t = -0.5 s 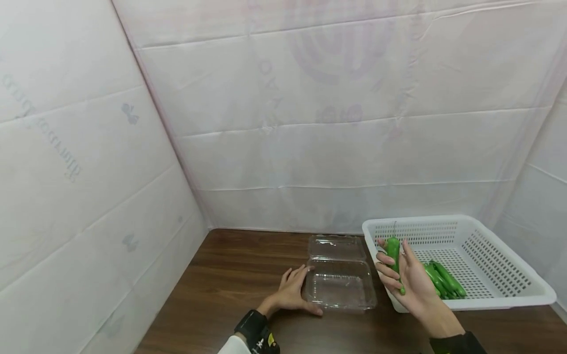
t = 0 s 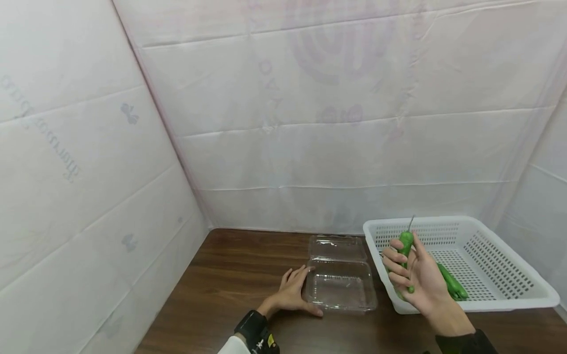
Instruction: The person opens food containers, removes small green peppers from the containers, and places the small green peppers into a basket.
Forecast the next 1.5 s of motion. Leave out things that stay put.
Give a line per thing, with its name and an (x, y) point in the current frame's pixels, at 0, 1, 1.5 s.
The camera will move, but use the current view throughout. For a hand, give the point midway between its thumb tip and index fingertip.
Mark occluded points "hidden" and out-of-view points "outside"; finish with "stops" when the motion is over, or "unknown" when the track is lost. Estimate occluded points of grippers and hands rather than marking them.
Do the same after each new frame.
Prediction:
small green pepper: (405, 253) (404, 235) (409, 238)
right hand: (404, 241) (393, 231) (398, 239)

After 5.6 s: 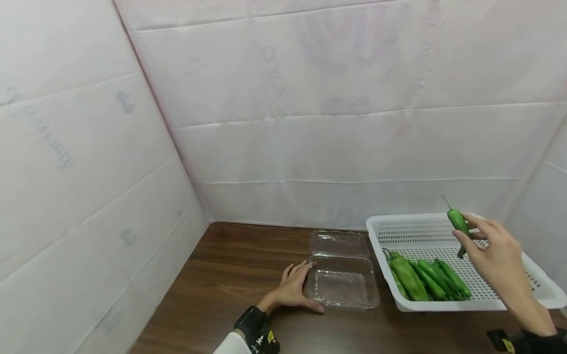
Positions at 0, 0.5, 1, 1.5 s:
small green pepper: (461, 228) (460, 233) (462, 243) hidden
right hand: (454, 224) (453, 233) (456, 240) unknown

